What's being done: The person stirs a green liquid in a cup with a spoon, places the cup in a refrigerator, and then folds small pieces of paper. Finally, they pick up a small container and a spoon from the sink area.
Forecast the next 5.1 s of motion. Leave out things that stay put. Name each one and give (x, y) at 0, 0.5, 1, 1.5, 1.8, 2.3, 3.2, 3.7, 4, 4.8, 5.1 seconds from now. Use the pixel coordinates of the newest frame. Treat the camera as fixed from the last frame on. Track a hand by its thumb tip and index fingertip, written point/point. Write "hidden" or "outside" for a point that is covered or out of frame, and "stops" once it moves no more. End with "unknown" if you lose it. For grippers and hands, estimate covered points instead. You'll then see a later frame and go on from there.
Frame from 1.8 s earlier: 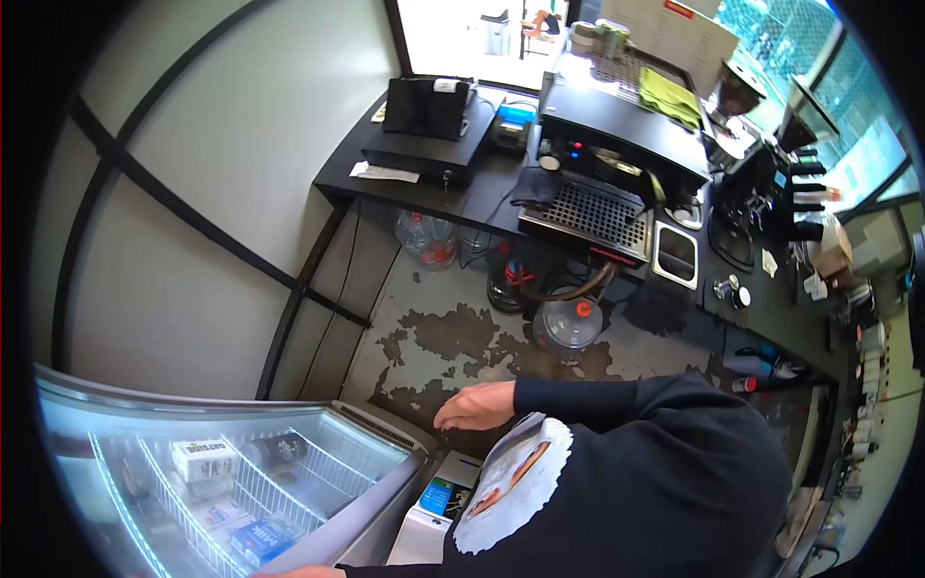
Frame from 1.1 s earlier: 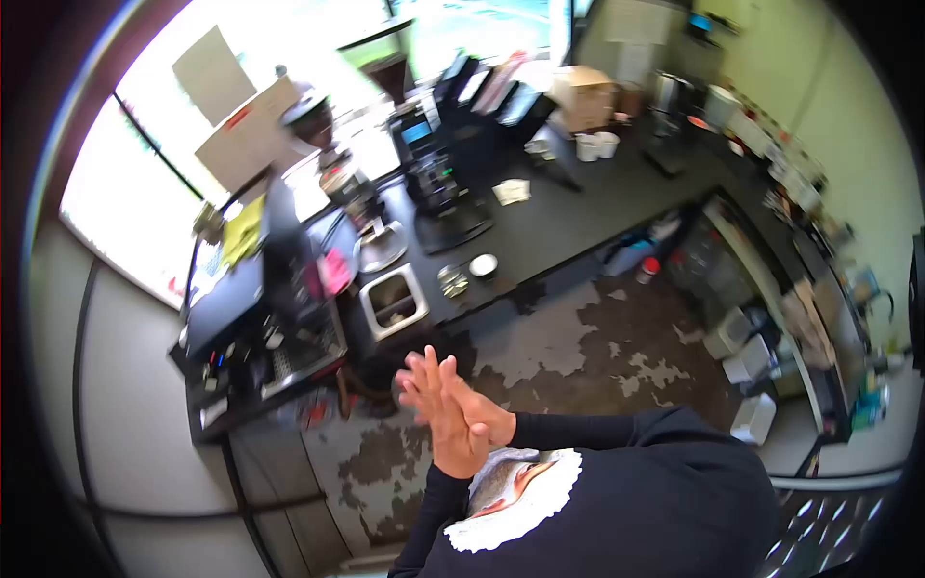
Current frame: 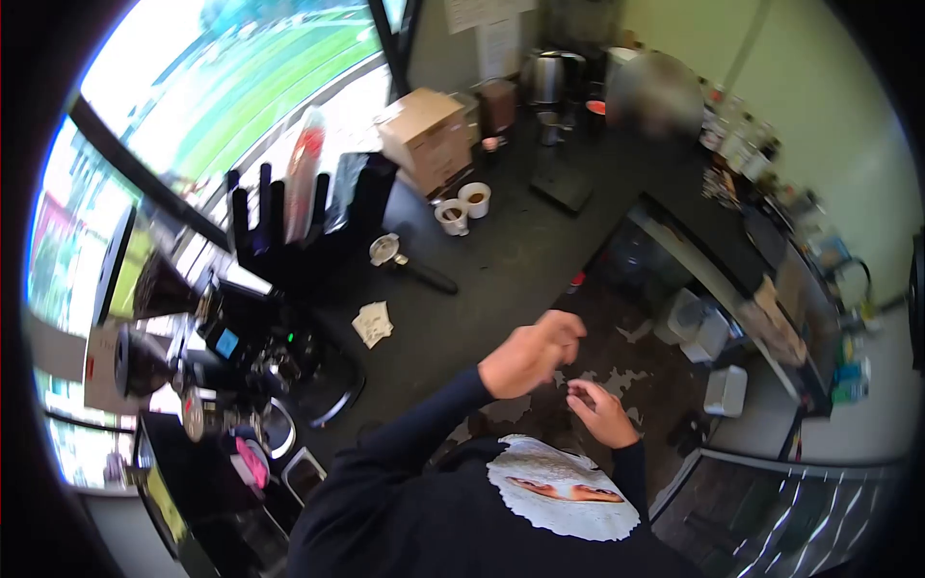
small handwritten paper notes: (373, 324) (373, 324) (372, 315) (500, 275) (596, 228) (698, 249) (770, 272) (771, 209) (772, 211) (766, 211) (763, 215)
left hand: (562, 346)/(577, 344) (623, 324)/(619, 316) (396, 325)/(362, 308) (489, 296)/(493, 275) (585, 259)/(584, 223) (684, 242)/(678, 232) (761, 268)/(765, 257) (761, 190)/(760, 189) (760, 198)/(758, 198) (756, 208)/(754, 198) (748, 219)/(754, 215)
right hand: (568, 402)/(569, 386) (612, 322)/(600, 311) (548, 314)/(537, 304) (530, 283)/(530, 275) (589, 236)/(578, 230) (694, 268)/(681, 256) (765, 289)/(759, 277) (772, 238)/(766, 233) (775, 234)/(770, 229) (762, 225)/(757, 222) (760, 226)/(758, 221)

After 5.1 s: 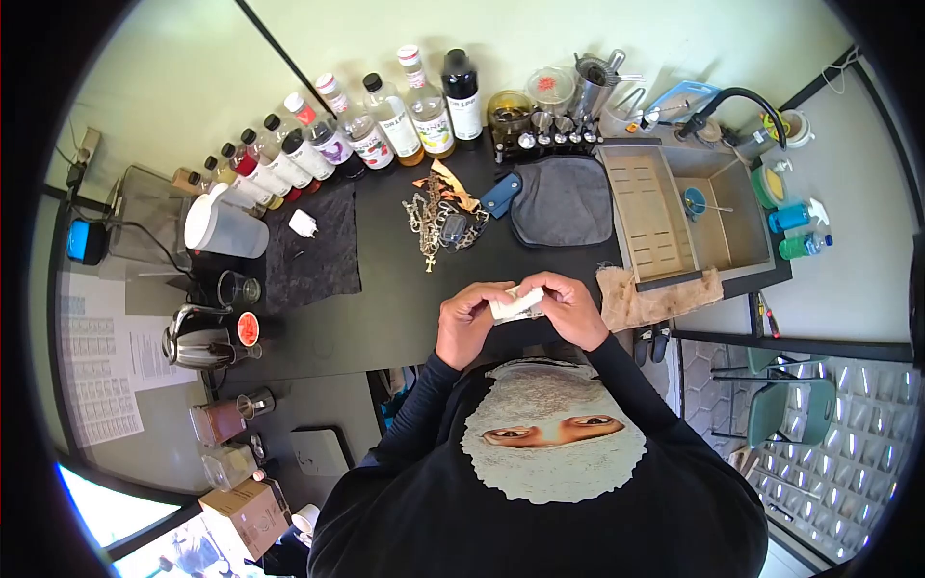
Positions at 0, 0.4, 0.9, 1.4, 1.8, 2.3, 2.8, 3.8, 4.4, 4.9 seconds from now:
small handwritten paper notes: (516, 303) (514, 312) (519, 304) (529, 293) (527, 306) (516, 311) (353, 216) stops
left hand: (501, 308)/(505, 287) (497, 301)/(505, 293) (504, 295)/(504, 288) (514, 299)/(515, 293) (512, 300)/(515, 289) (510, 302)/(511, 297) (433, 250)/(441, 243) (630, 319)/(640, 278) (635, 325)/(638, 285) (541, 458)/(526, 455)
right hand: (530, 295)/(519, 289) (530, 299)/(513, 300) (522, 300)/(519, 296) (530, 295)/(525, 283) (539, 299)/(520, 293) (530, 303)/(525, 299) (539, 315)/(530, 309) (686, 387)/(678, 388) (718, 360)/(715, 354) (683, 398)/(679, 384)

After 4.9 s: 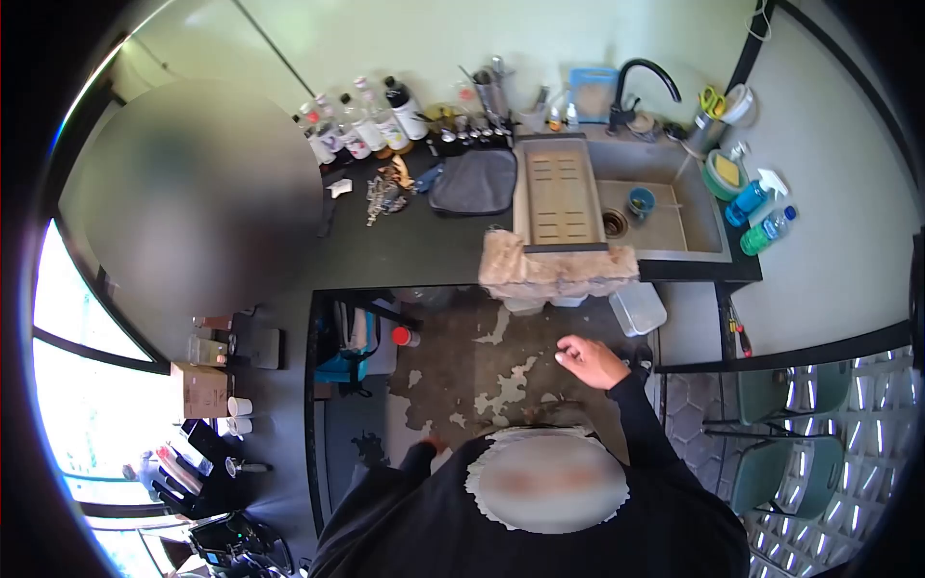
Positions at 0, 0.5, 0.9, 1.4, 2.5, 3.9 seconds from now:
long metal stirring spoon: (663, 205) (663, 205) (663, 205) (663, 205) (661, 194) (663, 186)
short metal utensil: (541, 100) (541, 100) (541, 100) (542, 84) (680, 184) (672, 205)
left hand: (457, 438)/(447, 435) (426, 443)/(421, 444) (447, 438)/(443, 440) (468, 441)/(484, 439) (466, 377)/(469, 383) (476, 386)/(470, 392)
right hand: (556, 360)/(560, 349) (530, 334)/(539, 326) (545, 131)/(554, 131) (524, 92)/(533, 99) (677, 185)/(682, 188) (574, 151)/(576, 148)

